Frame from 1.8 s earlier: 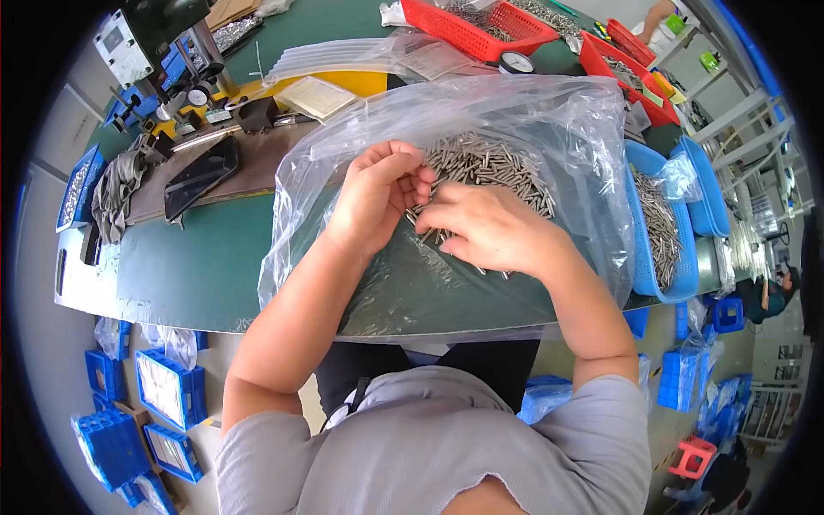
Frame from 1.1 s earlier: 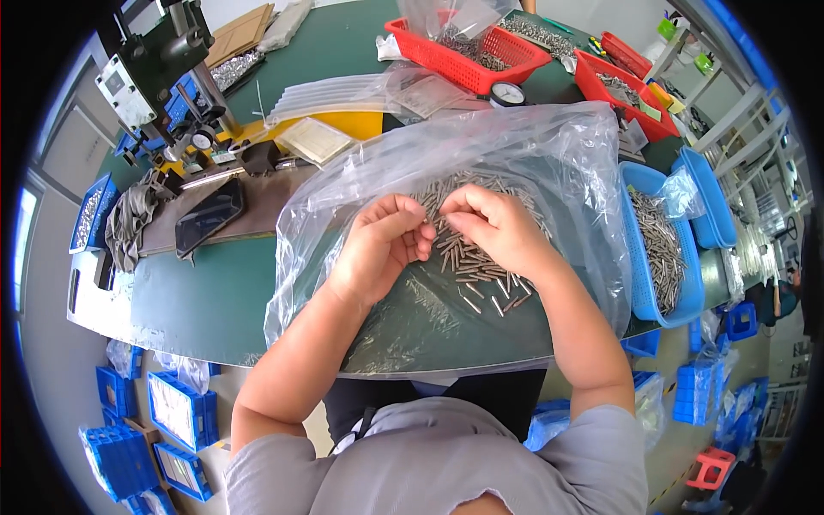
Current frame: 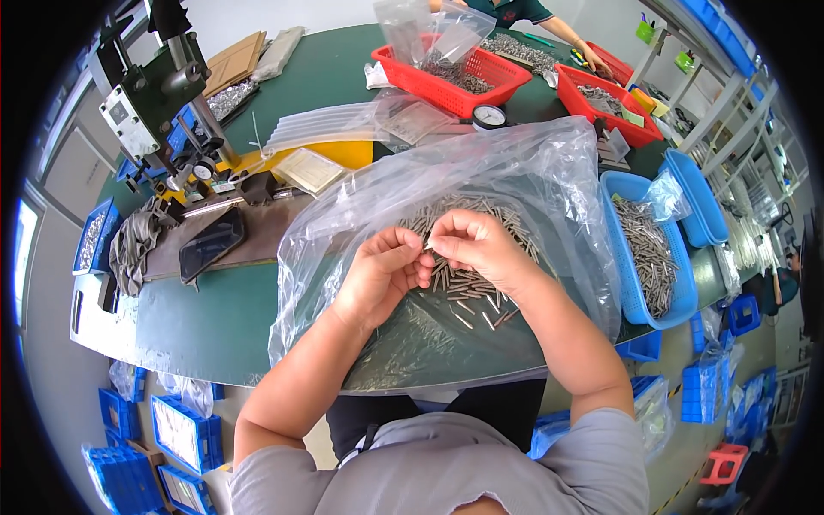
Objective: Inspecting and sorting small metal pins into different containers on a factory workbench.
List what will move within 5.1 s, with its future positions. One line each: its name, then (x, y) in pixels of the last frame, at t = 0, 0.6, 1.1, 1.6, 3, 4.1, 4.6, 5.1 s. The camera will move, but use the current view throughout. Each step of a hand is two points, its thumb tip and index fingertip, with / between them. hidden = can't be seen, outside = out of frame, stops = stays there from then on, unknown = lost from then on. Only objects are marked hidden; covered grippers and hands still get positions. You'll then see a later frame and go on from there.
left hand: (414, 241)/(420, 244) (411, 245)/(413, 245) (396, 234)/(399, 237) unknown
right hand: (435, 241)/(436, 245) (425, 245)/(426, 248) (436, 269)/(434, 251) (428, 272)/(435, 263) (403, 251)/(418, 255) (431, 246)/(432, 248) (432, 262)/(434, 256) (426, 280)/(425, 265)

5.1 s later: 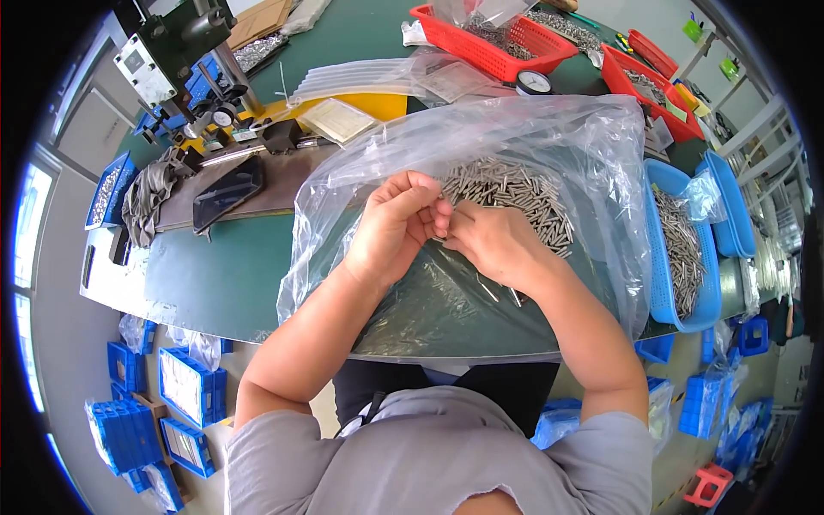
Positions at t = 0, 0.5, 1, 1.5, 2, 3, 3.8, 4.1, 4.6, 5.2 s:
small metal pin: hidden hidden (468, 194) (455, 206) (505, 188) hidden hidden hidden hidden hidden
small metal pin: hidden hidden hidden hidden hidden (461, 200) (502, 191) hidden hidden hidden
left hand: (429, 186)/(433, 188) (416, 177)/(421, 182) (437, 194)/(441, 197) (444, 199)/(448, 205) (423, 181)/(427, 185) (441, 197)/(445, 201) (422, 176)/(430, 183) (411, 170)/(418, 174) (415, 174)/(420, 174) (438, 195)/(441, 199)
right hand: (452, 245)/(451, 229) (436, 257)/(443, 240) (486, 188)/(477, 185) (464, 210)/(462, 205) (512, 161)/(506, 158) (477, 192)/(471, 191) (489, 176)/(482, 172) (444, 228)/(443, 217) (445, 250)/(448, 239) (466, 197)/(463, 193)

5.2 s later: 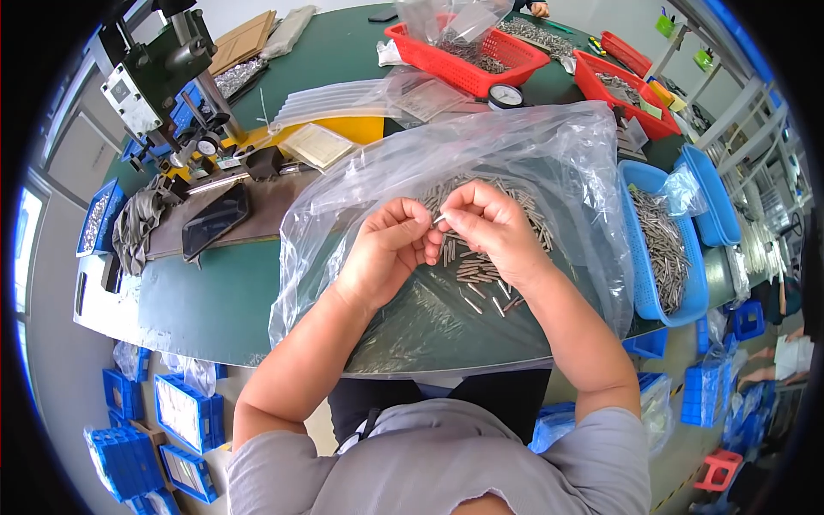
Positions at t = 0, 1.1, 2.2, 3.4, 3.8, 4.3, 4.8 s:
left hand: (424, 214)/(428, 217) (376, 193)/(390, 200) (365, 180)/(379, 215) (396, 210)/(401, 205) (396, 218)/(407, 207) (424, 224)/(429, 226) (413, 216)/(417, 216)
right hand: (452, 214)/(448, 210) (434, 206)/(431, 204) (369, 221)/(368, 211) (395, 203)/(397, 206) (421, 229)/(422, 223) (444, 226)/(443, 226) (447, 221)/(457, 217)

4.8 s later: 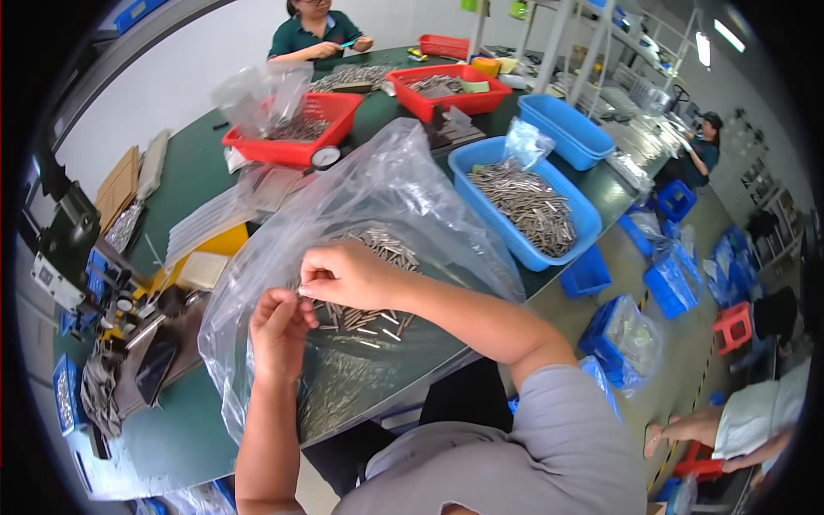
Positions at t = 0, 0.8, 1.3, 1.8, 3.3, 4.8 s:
small metal pin: hidden hidden (370, 334) hidden (316, 290) (311, 294)
left hand: (288, 298)/(291, 297) (284, 283)/(287, 282) (284, 283)/(287, 281) (286, 283)/(290, 285) (304, 291)/(310, 293) (302, 291)/(306, 291)
right hand: (309, 291)/(316, 283) (480, 187)/(475, 177) (382, 333)/(375, 322) (356, 306)/(346, 301) (320, 286)/(322, 287) (317, 289)/(317, 289)

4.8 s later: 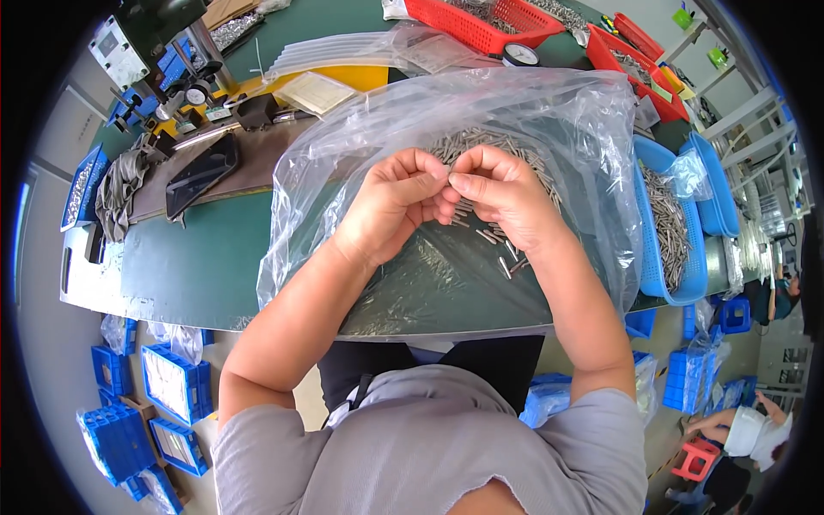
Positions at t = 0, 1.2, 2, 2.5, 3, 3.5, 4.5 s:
small metal pin: hidden (422, 219) (454, 179) (445, 183) hidden hidden hidden
left hand: (439, 170)/(442, 173) (411, 150)/(413, 151) (437, 177)/(439, 178) (438, 177)/(439, 182) (437, 177)/(441, 182) (413, 159)/(417, 162) (410, 151)/(414, 153)
right hand: (461, 177)/(457, 178) (441, 221)/(446, 214) (459, 180)/(468, 181) (453, 182)/(456, 188) (449, 181)/(453, 191) (522, 136)/(508, 139) (448, 210)/(454, 205)

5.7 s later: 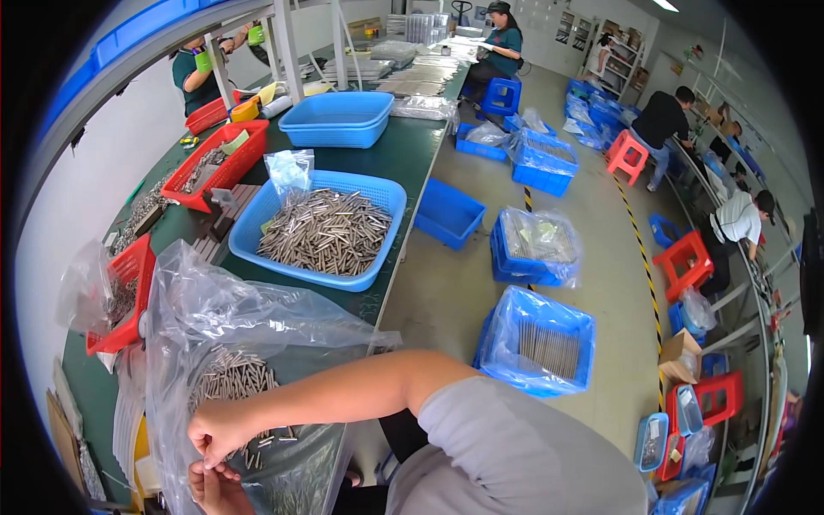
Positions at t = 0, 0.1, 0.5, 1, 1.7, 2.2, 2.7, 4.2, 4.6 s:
left hand: (202, 467)/(205, 464) (202, 468)/(204, 464) (193, 478)/(195, 474) (193, 476)/(196, 471) (191, 475)/(197, 473) (189, 471)/(193, 467) (188, 476)/(198, 470) (201, 494)/(201, 475) (208, 476)/(209, 471)
right hand: (213, 464)/(214, 452) (211, 467)/(214, 454) (186, 422)/(194, 424) (232, 450)/(226, 445) (192, 444)/(195, 440) (186, 453)/(192, 455) (195, 467)/(196, 465) (198, 498)/(192, 490) (211, 465)/(214, 465)

